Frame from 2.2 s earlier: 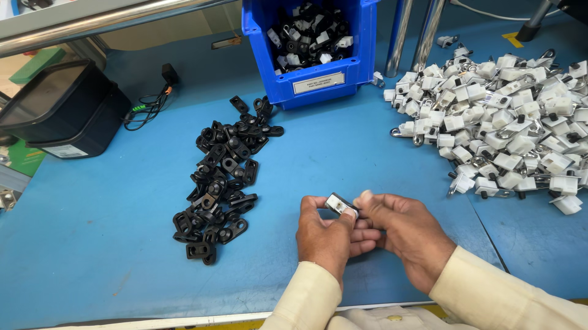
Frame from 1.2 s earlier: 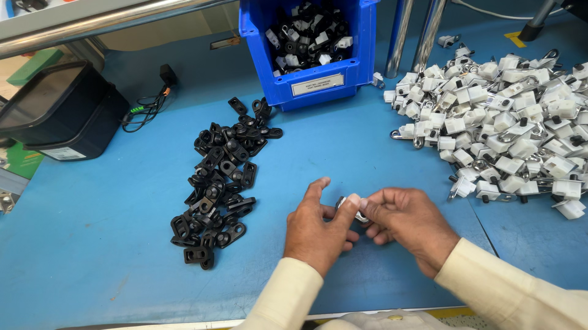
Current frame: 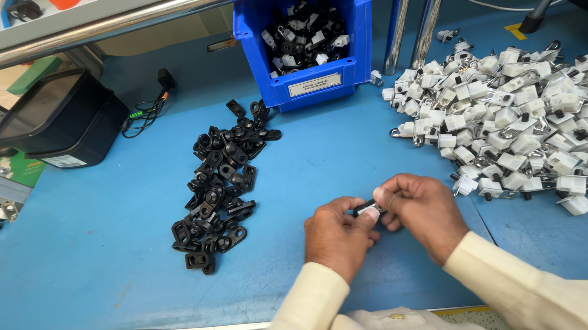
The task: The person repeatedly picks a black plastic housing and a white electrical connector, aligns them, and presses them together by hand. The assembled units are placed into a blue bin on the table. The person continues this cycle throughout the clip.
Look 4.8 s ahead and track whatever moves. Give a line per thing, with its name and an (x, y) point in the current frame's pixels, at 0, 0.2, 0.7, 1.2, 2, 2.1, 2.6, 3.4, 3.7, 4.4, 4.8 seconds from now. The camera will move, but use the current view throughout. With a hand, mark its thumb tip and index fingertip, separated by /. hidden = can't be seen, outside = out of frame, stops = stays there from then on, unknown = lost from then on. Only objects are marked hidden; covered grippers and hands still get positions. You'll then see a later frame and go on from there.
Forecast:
left hand: (372, 211)/(365, 204) (368, 215)/(359, 208) (371, 211)/(364, 212) (354, 197)/(362, 209) (362, 202)/(373, 205) (365, 206)/(372, 208) (372, 206)/(375, 214) (377, 216)/(376, 215) (378, 214)/(376, 218) (378, 212)/(377, 213) (372, 235)/(360, 224)
right hand: (376, 194)/(375, 202) (377, 191)/(375, 205) (373, 186)/(375, 208) (390, 181)/(380, 207) (378, 190)/(379, 209) (376, 192)/(377, 209) (372, 194)/(372, 205) (374, 191)/(374, 204) (380, 183)/(375, 201) (381, 204)/(373, 201) (375, 203)/(368, 204)

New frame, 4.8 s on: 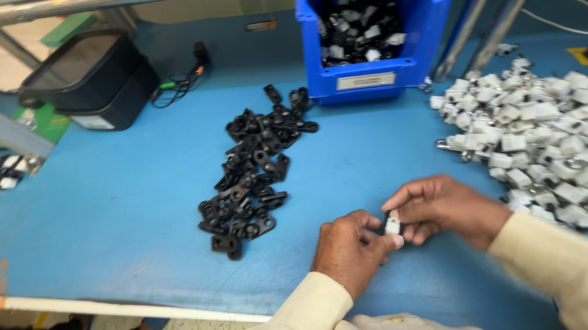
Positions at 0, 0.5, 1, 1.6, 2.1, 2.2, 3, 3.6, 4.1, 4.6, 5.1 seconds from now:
black plastic housing: hidden hidden hidden (352, 213) (359, 220) (359, 220) (391, 228) (381, 225) (381, 225) (380, 223) (380, 228)
white connector with metal tab: (455, 143) (454, 144) (453, 145) (417, 190) (418, 187) (415, 191) (398, 207) (392, 211) (391, 218) (386, 209) (385, 208)
left hand: (392, 242)/(380, 230) (316, 218)/(320, 213) (287, 169)/(276, 162) (350, 208)/(345, 203) (352, 212)/(343, 212) (351, 211)/(343, 211) (380, 215)/(370, 216) (368, 215)/(369, 224) (368, 206)/(363, 215) (393, 222)/(369, 232) (378, 217)/(374, 232)
right hand: (397, 210)/(388, 210) (398, 146)/(394, 141) (444, 162)/(445, 143) (421, 185)/(427, 172) (415, 193)/(416, 170) (410, 198)/(413, 175) (392, 214)/(397, 200) (383, 224)/(389, 202) (384, 227)/(381, 205) (383, 216)/(377, 197) (380, 210)/(375, 202)

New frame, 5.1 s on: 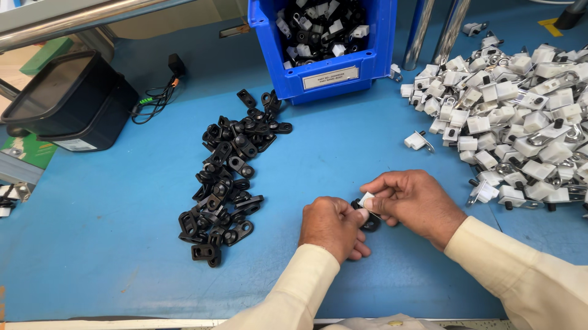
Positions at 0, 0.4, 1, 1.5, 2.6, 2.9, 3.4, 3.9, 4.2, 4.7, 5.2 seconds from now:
black plastic housing: (368, 221) (364, 219) (363, 213) (349, 206) (359, 204) (360, 211) (354, 208) (364, 209) (366, 212) (365, 215) (365, 217)
white connector with metal tab: (367, 202) (361, 200) (362, 208) (351, 204) (360, 210) (362, 216) (355, 214) (365, 213) (363, 214) (374, 218) (377, 219)
left hand: (366, 210)/(362, 226) (359, 205)/(357, 225) (366, 212)/(361, 209) (358, 212)/(349, 215) (374, 220)/(371, 213) (369, 228)/(366, 228) (371, 222)/(355, 201) (375, 222)/(365, 199) (370, 223)/(359, 202) (378, 230)/(359, 213) (371, 223)/(365, 209)
right hand: (369, 202)/(364, 195) (362, 203)/(363, 193) (358, 194)/(366, 198) (366, 178)/(368, 199) (363, 195)/(374, 218) (367, 200)/(372, 220) (375, 219)/(368, 209) (375, 206)/(379, 222) (381, 198)/(375, 221) (377, 209)/(377, 206) (376, 208)/(377, 213)

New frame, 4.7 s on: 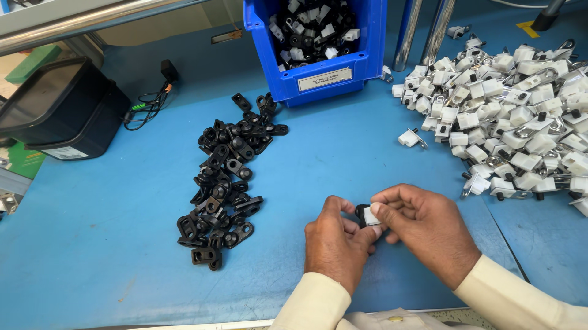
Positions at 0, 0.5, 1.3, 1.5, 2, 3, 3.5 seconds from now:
white connector with metal tab: (371, 216) (374, 218) (367, 217) (365, 221) (367, 224) (359, 216) (353, 211)
left hand: (376, 228)/(356, 213) (368, 221)/(361, 208) (375, 227)/(364, 237) (371, 229)/(365, 240) (367, 231)/(369, 243) (367, 224)/(361, 210) (357, 218)/(354, 204)
right hand: (373, 207)/(373, 205) (372, 207)/(373, 212) (366, 205)/(368, 212) (366, 210)/(369, 217) stops

